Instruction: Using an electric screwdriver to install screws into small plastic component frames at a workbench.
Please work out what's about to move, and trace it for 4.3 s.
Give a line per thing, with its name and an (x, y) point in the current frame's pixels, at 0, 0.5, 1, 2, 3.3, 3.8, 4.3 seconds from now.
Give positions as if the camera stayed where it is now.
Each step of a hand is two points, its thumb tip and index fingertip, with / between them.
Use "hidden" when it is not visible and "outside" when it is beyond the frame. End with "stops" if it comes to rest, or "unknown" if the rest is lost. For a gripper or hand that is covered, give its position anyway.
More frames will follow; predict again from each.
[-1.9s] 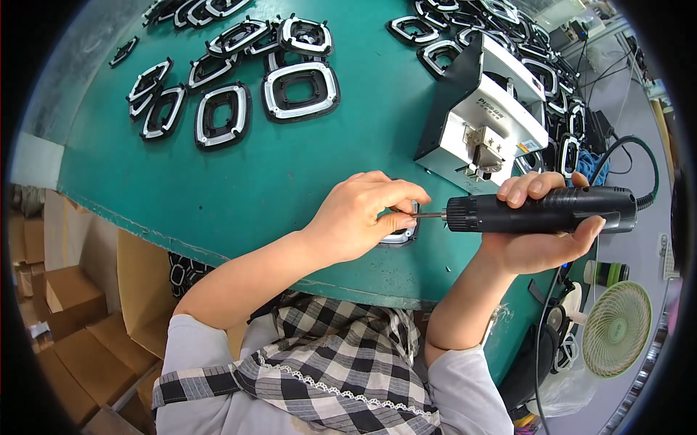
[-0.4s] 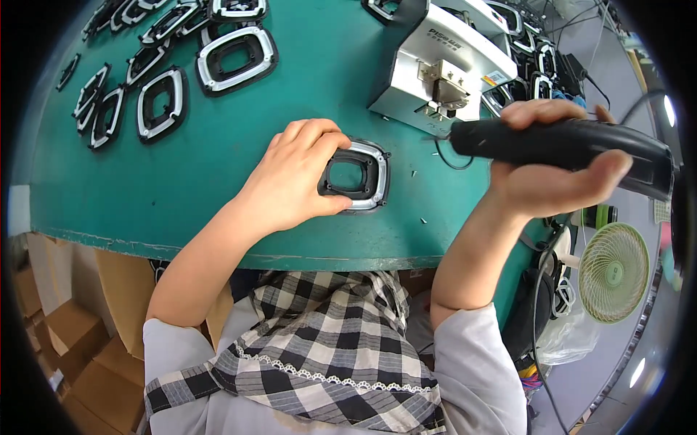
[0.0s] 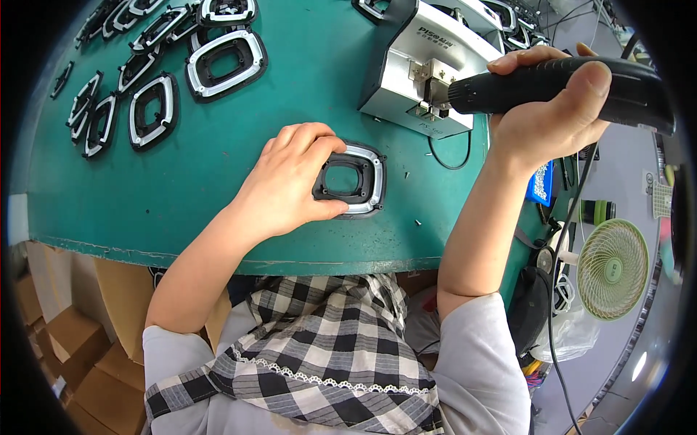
black electric screwdriver: (555, 89) (500, 115) (488, 109) (427, 60) (496, 100) (382, 105) (371, 110)
left hand: (331, 204)/(337, 150) (331, 201)/(335, 148) (332, 201)/(335, 147) (328, 200)/(323, 137) (325, 200)/(328, 135) (333, 198)/(327, 132) unknown
right hand: (601, 71)/(573, 42) (520, 91)/(501, 63) (504, 90)/(488, 52) (426, 22)/outside (573, 86)/(504, 29) (318, 163)/(347, 55) (306, 184)/(319, 66)

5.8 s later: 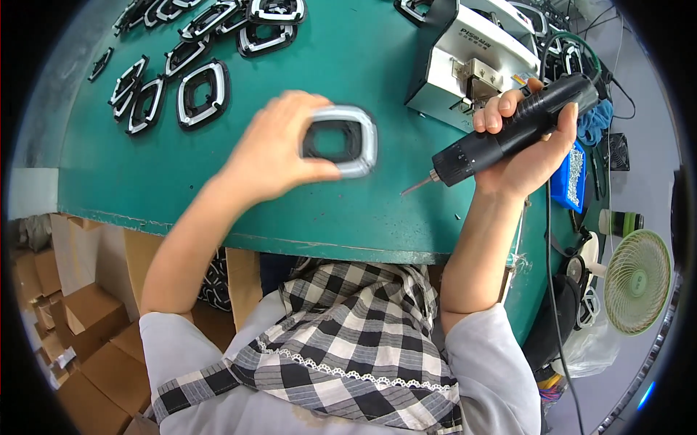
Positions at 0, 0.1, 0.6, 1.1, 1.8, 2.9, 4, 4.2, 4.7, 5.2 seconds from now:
black electric screwdriver: (514, 130) (524, 128) (589, 97) (561, 105) (513, 100) (532, 155) (528, 162) (552, 143) (543, 146) (520, 145)
black and silver plastic frame: (332, 141) (368, 169) (377, 166) (376, 166) (378, 167) (378, 164) (382, 168) stops
left hand: (327, 167)/(326, 102) (357, 191)/(365, 130) (365, 190)/(370, 135) (369, 190)/(371, 136) (371, 193)/(372, 138) (368, 188)/(373, 134) (371, 193)/(375, 133) (415, 113)/(404, 35) (418, 94)/(415, 39) (429, 110)/(412, 54)
right hand: (575, 111)/(532, 82) (588, 115)/(542, 78) (635, 93)/(610, 53) (613, 93)/(569, 49) (492, 89)/(493, 60) (580, 164)/(537, 90) (568, 186)/(530, 100) (602, 133)/(567, 104) (588, 136)/(556, 111) (553, 115)/(519, 107)

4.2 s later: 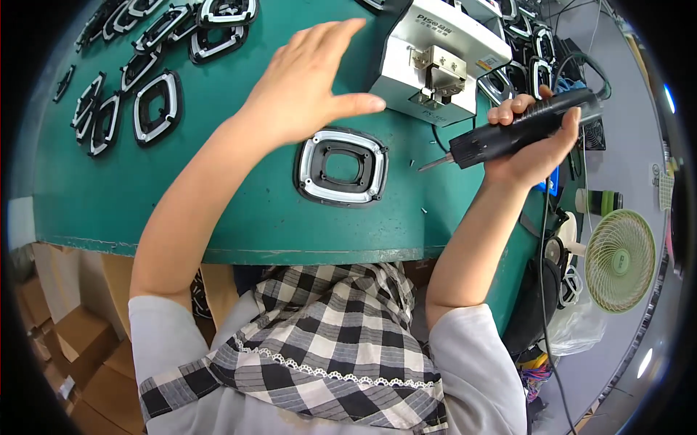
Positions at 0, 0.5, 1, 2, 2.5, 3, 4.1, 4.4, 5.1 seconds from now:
black electric screwdriver: (523, 128) (514, 132) (489, 131) (515, 147) (571, 136) (559, 73) (475, 102) (484, 116) (427, 83)
silver screw feeder machine: (438, 57) (434, 53) (442, 55) (433, 43) stops
left hand: (374, 105)/(361, 25) (378, 84)/(374, 27) (389, 100)/(372, 42) (406, 188)/(401, 139) (344, 208)/(348, 149) (332, 182)/(331, 125) (334, 178)/(327, 150) (340, 170)/(333, 150) (335, 186)/(335, 121)
right hand: (578, 118)/(540, 88) (563, 121)/(528, 95) (525, 99)/(488, 91) (600, 171)/(543, 94) (646, 154)/(599, 96) (607, 60)/(572, 40) (595, 115)/(492, 29) (602, 156)/(522, 45) (441, 81)/(411, 26)

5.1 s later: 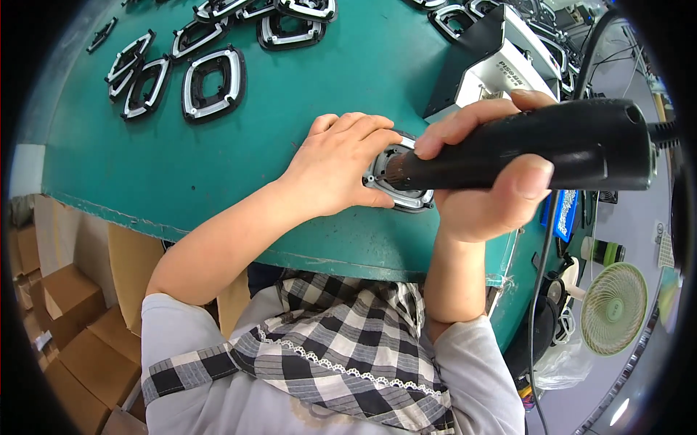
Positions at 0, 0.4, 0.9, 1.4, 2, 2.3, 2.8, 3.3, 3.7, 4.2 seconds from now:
black electric screwdriver: (521, 149) (496, 150) (556, 181) (537, 191) (538, 165) (535, 167) (532, 178) (607, 141) (589, 132) (500, 76)
black and silver plastic frame: (401, 174) (395, 177) (395, 166) (396, 166) (395, 154) (395, 154) (395, 154) (395, 176) stops
left hand: (383, 197)/(396, 136) (382, 193)/(388, 131) (370, 194)/(381, 136) (370, 196)/(383, 135) (415, 229)/(419, 147) (462, 220)/(462, 164) (427, 197)/(435, 158) (360, 195)/(380, 142) (365, 196)/(380, 136) (375, 193)/(379, 131)
right hand: (550, 171)/(506, 85) (474, 181)/(469, 81) (597, 191)/(571, 124) (553, 219)/(530, 133) (605, 165)/(563, 124) (594, 174)/(552, 128) (584, 184)/(541, 135) (651, 137)/(625, 108) (641, 126)/(599, 84) (471, 50)/(477, 34)

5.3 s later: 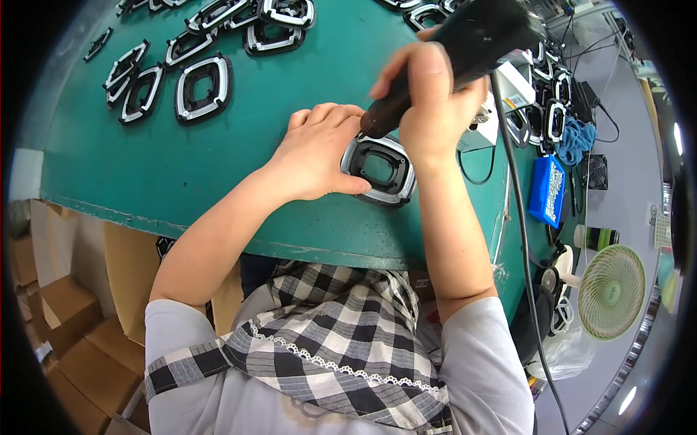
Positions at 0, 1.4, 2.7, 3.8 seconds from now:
black electric screwdriver: (449, 63) (512, 149) (559, 132) (585, 142)
black and silver plastic frame: (218, 13) (244, 30) (369, 158) (375, 166)
left hand: (358, 182)/(364, 117) (249, 70)/(235, 40) (360, 185)/(361, 131) (359, 189)/(363, 137)
right hand: (421, 42)/(421, 34) (560, 142)/(531, 117) (601, 129)/(568, 87) (633, 153)/(604, 107)

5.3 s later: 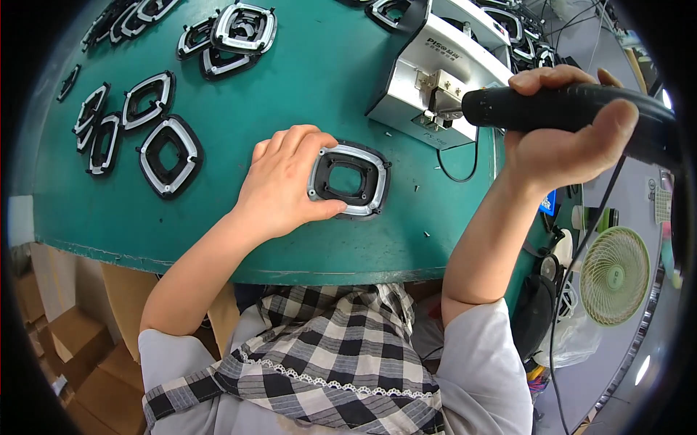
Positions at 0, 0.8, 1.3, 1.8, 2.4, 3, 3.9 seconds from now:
black electric screwdriver: (568, 112) (432, 62) (405, 55) (557, 91) (406, 111) (433, 121) (414, 174)
black and silver plastic frame: (346, 178) (352, 183) (353, 182) (348, 181) (351, 183) (346, 179) (326, 215)
left hand: (330, 207)/(329, 144) (333, 204)/(326, 141) (335, 202)/(321, 141) (324, 204)/(322, 140) (335, 198)/(324, 137) (328, 193)/(317, 136) (281, 249)/(277, 264)
right hand: (629, 109)/(585, 64) (424, 24)/(406, 10) (362, 37)/(358, 22) (590, 62)/(564, 44) (380, 111)/(386, 42) (540, 113)/(438, 33) (367, 197)/(385, 145)

